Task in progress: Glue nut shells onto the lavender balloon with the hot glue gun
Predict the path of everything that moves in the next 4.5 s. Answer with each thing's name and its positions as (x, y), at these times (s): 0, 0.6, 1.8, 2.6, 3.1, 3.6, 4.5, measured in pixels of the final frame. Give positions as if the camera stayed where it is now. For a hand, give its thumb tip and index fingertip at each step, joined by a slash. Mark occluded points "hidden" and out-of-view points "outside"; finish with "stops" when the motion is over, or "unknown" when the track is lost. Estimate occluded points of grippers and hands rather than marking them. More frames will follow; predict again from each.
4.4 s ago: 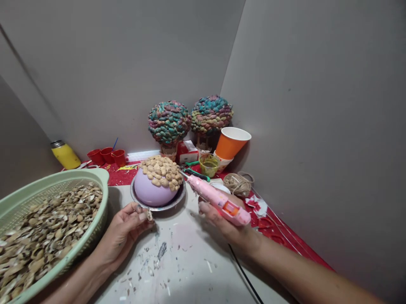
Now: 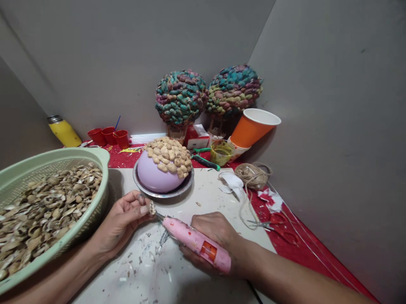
pink hot glue gun: (196, 243) (196, 245) (197, 242) (197, 245) (185, 234) (190, 240) (190, 240)
nut shell: (152, 209) (154, 209) (155, 214) (152, 210) (150, 229) (124, 232) hidden
left hand: (149, 209)/(145, 205) (150, 209)/(146, 205) (153, 214)/(148, 209) (150, 209)/(146, 206) (147, 227)/(137, 222) (107, 241)/(85, 227) (168, 166)/(173, 171)
right hand: (183, 246)/(195, 248) (182, 248)/(198, 250) (183, 243)/(199, 248) (184, 249)/(199, 251) (190, 245)/(195, 234) (196, 207)/(189, 197) (175, 150)/(167, 141)

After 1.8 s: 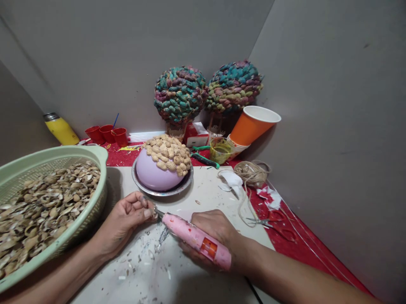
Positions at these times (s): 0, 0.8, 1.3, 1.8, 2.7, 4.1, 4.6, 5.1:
pink hot glue gun: (196, 240) (196, 243) (184, 231) (188, 238) stops
nut shell: (154, 212) (151, 208) (149, 228) (121, 232) hidden hidden hidden hidden
left hand: (153, 212)/(147, 208) (149, 207)/(144, 204) (146, 226)/(135, 221) (103, 242)/(81, 227) (167, 163)/(172, 169) (163, 165)/(173, 168) (160, 164)/(154, 136) (163, 165)/(161, 138)
right hand: (182, 241)/(198, 246) (183, 247)/(198, 249) (190, 243)/(195, 232) (195, 205)/(189, 195) (174, 147)/(166, 138) (176, 150)/(167, 140) (176, 151)/(168, 140) unknown

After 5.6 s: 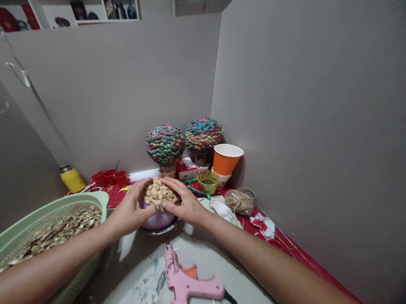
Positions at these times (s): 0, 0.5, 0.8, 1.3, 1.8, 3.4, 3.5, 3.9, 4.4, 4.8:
left hand: (157, 204)/(154, 180) (153, 204)/(150, 180) (154, 204)/(150, 178) (152, 205)/(149, 178) (152, 204)/(150, 178) (153, 203)/(148, 178) (153, 202)/(148, 178) (133, 196)/(128, 181) unknown
right hand: (162, 204)/(159, 181) (162, 205)/(158, 181) (163, 205)/(159, 182) (163, 207)/(159, 182) (163, 207)/(159, 182) (162, 206)/(159, 182) (162, 206)/(159, 182) (164, 195)/(162, 179) (171, 183)/(165, 179) (172, 182)/(165, 178)

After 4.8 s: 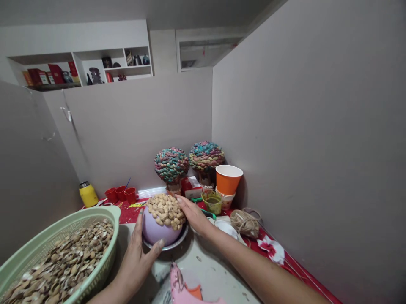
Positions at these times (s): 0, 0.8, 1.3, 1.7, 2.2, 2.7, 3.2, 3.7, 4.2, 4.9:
left hand: (158, 237)/(140, 213) (147, 228)/(135, 210) (141, 224)/(136, 211) (143, 223)/(137, 214) (155, 237)/(137, 214) unknown
right hand: (178, 198)/(173, 195) (178, 203)/(171, 191) (176, 206)/(171, 195) (180, 199)/(177, 193) (177, 209)/(178, 189) (176, 225)/(175, 201) (176, 232)/(174, 207) (180, 203)/(179, 192) (177, 204)/(174, 197) (178, 202)/(177, 195)

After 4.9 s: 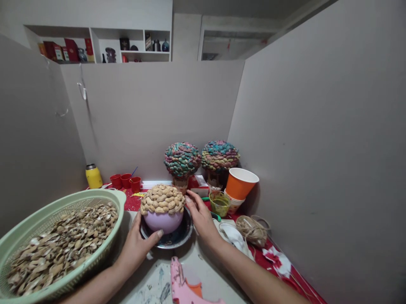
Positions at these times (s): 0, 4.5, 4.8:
pink hot glue gun: (183, 287) (239, 284) (230, 294)
nut shell: hidden (139, 264) outside
left hand: (159, 229)/(145, 207) (141, 268)/(141, 268) (204, 303)/outside
right hand: (188, 197)/(186, 191) (213, 300)/outside outside

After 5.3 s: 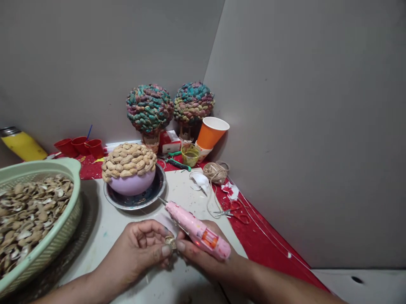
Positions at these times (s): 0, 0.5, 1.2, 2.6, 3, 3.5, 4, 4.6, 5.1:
pink hot glue gun: (196, 230) (194, 228) (194, 222) (198, 215) (200, 223) (202, 220) (211, 223) (203, 244) (201, 236)
nut shell: (171, 242) (170, 244) (171, 245) (164, 234) (167, 237) (162, 231) (156, 224) (153, 220) (141, 202)
left hand: (174, 248)/(171, 242) (172, 250)/(169, 244) (173, 251)/(169, 246) (165, 235)/(164, 234) (166, 237)/(165, 232) (162, 232)/(163, 226) (155, 227)/(154, 218) (153, 226)/(149, 217) (143, 206)/(137, 202)
right hand: (176, 248)/(183, 250) (175, 245)/(182, 250) (176, 238)/(181, 248) (180, 227)/(183, 233) (180, 236)/(182, 238) (186, 229)/(184, 238) (201, 237)/(194, 241) (191, 257)/(200, 256) (186, 245)/(190, 245)

